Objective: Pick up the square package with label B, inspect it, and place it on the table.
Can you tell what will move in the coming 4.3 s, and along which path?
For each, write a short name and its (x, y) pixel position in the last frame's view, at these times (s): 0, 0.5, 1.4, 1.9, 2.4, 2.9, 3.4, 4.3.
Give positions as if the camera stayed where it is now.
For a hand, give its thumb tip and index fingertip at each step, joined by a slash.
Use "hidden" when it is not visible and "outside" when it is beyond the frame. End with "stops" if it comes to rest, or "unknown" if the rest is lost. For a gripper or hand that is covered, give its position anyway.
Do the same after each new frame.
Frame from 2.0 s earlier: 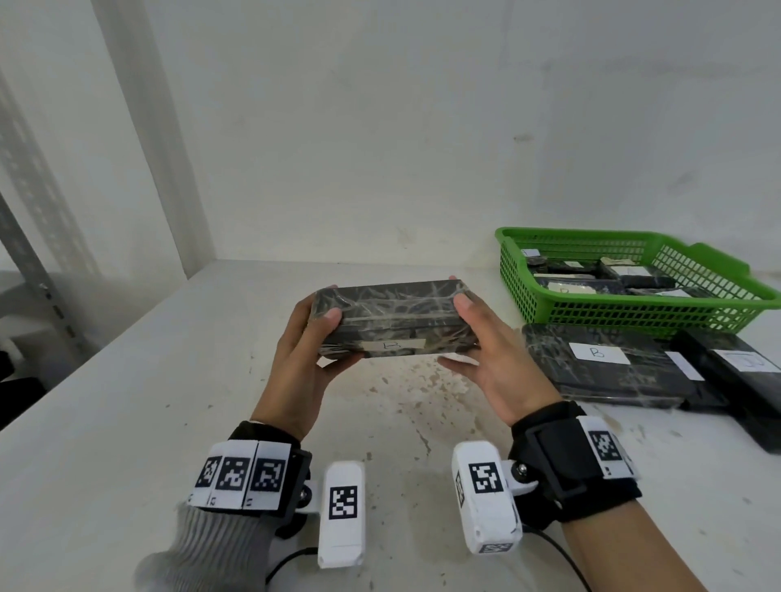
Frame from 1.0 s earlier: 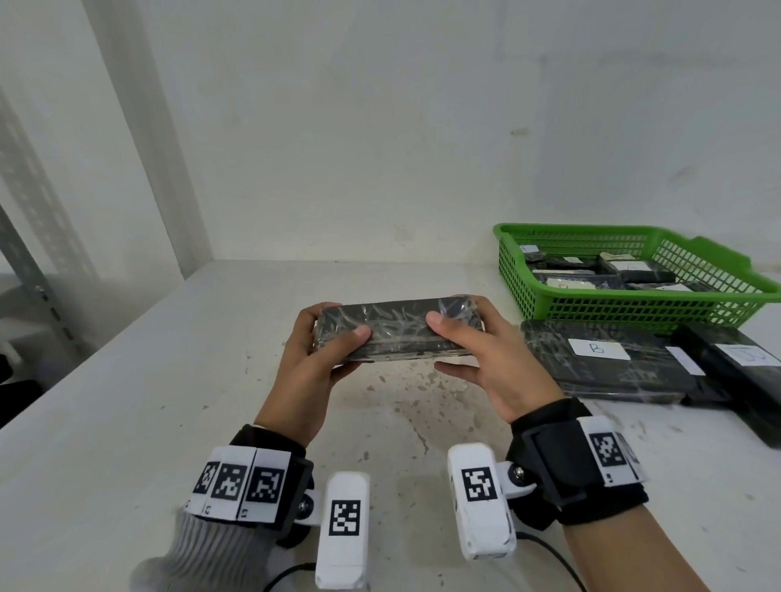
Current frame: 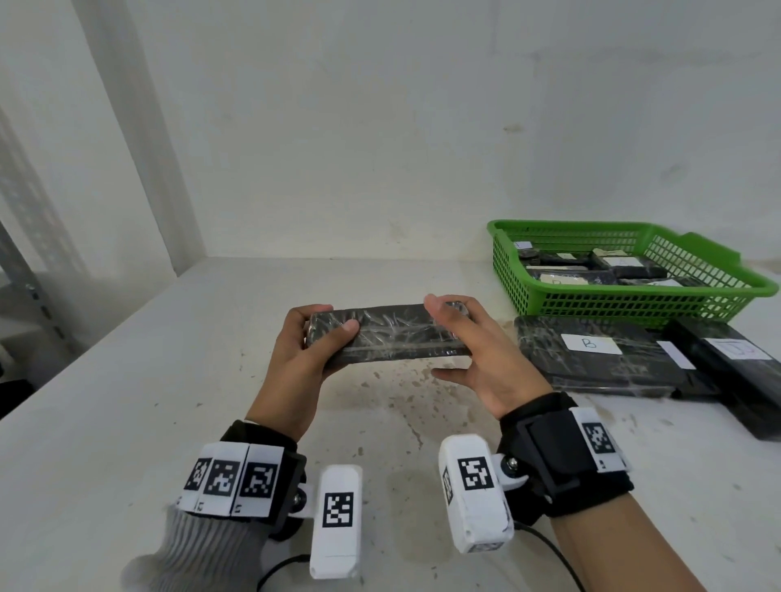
dark plastic-wrapped package with label B: (389, 333) (390, 335) (388, 333) (388, 340) (393, 347) (402, 349) (398, 343) (389, 316)
left hand: (352, 323)/(337, 308) (364, 337)/(338, 306) (333, 309)/(321, 292) (329, 304)/(350, 308) (335, 298)/(346, 310) (383, 342)/(354, 308) (370, 349)/(353, 304) (358, 334)/(328, 284)
right hand: (426, 310)/(429, 304) (413, 345)/(426, 307) (426, 320)/(457, 265) (438, 300)/(429, 299) (443, 283)/(434, 294) (425, 301)/(445, 302) (417, 328)/(436, 301) (434, 333)/(450, 281)

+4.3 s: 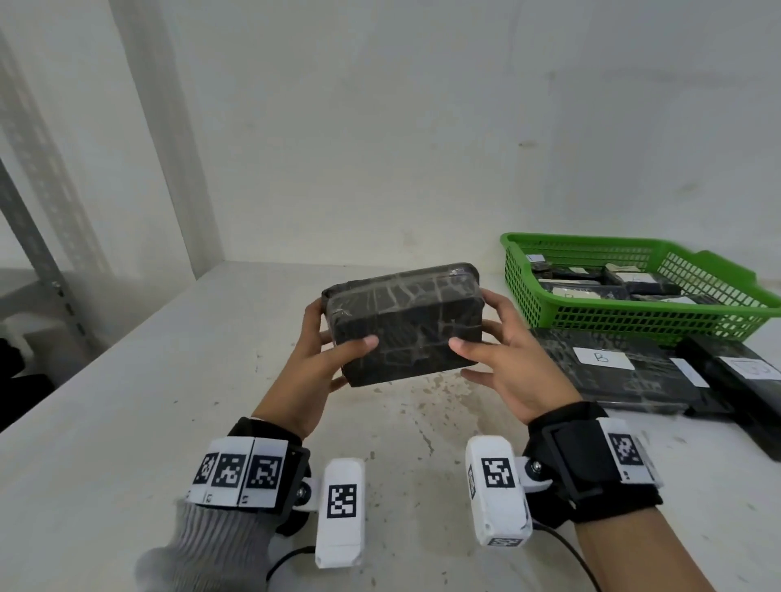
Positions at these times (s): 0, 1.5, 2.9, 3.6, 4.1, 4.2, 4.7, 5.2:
dark plastic-wrapped package with label B: (404, 323) (405, 338) (418, 300) (403, 323) (403, 328) (402, 326) (406, 331) (398, 329)
left hand: (375, 339)/(346, 291) (376, 316)/(351, 304) (362, 316)/(325, 287) (382, 318)/(378, 300) (382, 324)/(380, 308) (384, 326)/(377, 306) (384, 332)/(381, 307) (375, 339)/(376, 296)
right hand: (448, 342)/(464, 291) (437, 315)/(449, 310) (482, 291)/(446, 293) (453, 301)/(436, 288) (441, 303)/(433, 297) (431, 301)/(433, 295) (414, 324)/(434, 305) (446, 307)/(433, 291)

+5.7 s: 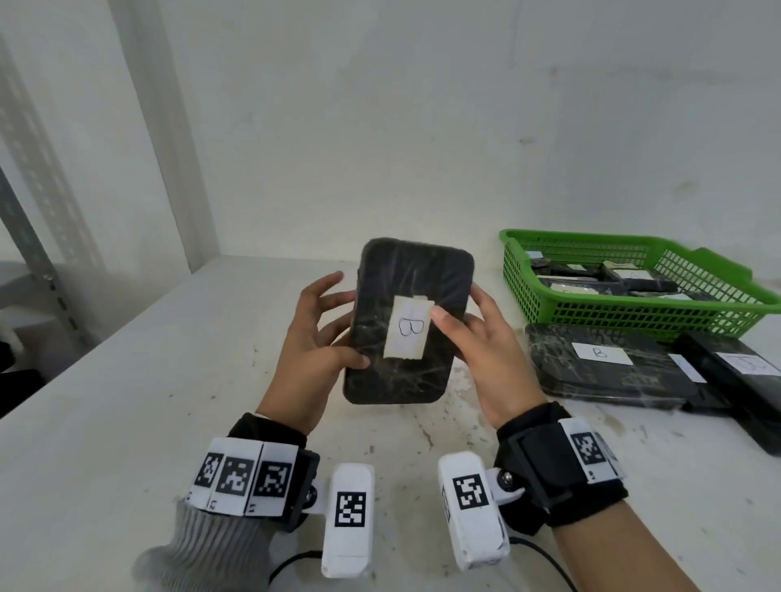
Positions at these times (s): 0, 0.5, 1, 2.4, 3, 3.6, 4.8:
dark plastic-wrapped package with label B: (408, 321) (405, 304) (403, 308) (411, 315) (400, 307) (424, 334) (646, 436)
left hand: (364, 359)/(349, 276) (372, 303)/(359, 292) (379, 318)/(367, 275) (384, 321)/(372, 289) (381, 312)/(363, 295) (372, 323)/(395, 353) (599, 433)/(567, 458)
right hand: (436, 312)/(456, 277) (412, 335)/(441, 288) (436, 301)/(427, 277) (421, 311)/(436, 280) (459, 287)/(472, 260) (494, 334)/(490, 322) (709, 422)/(707, 427)

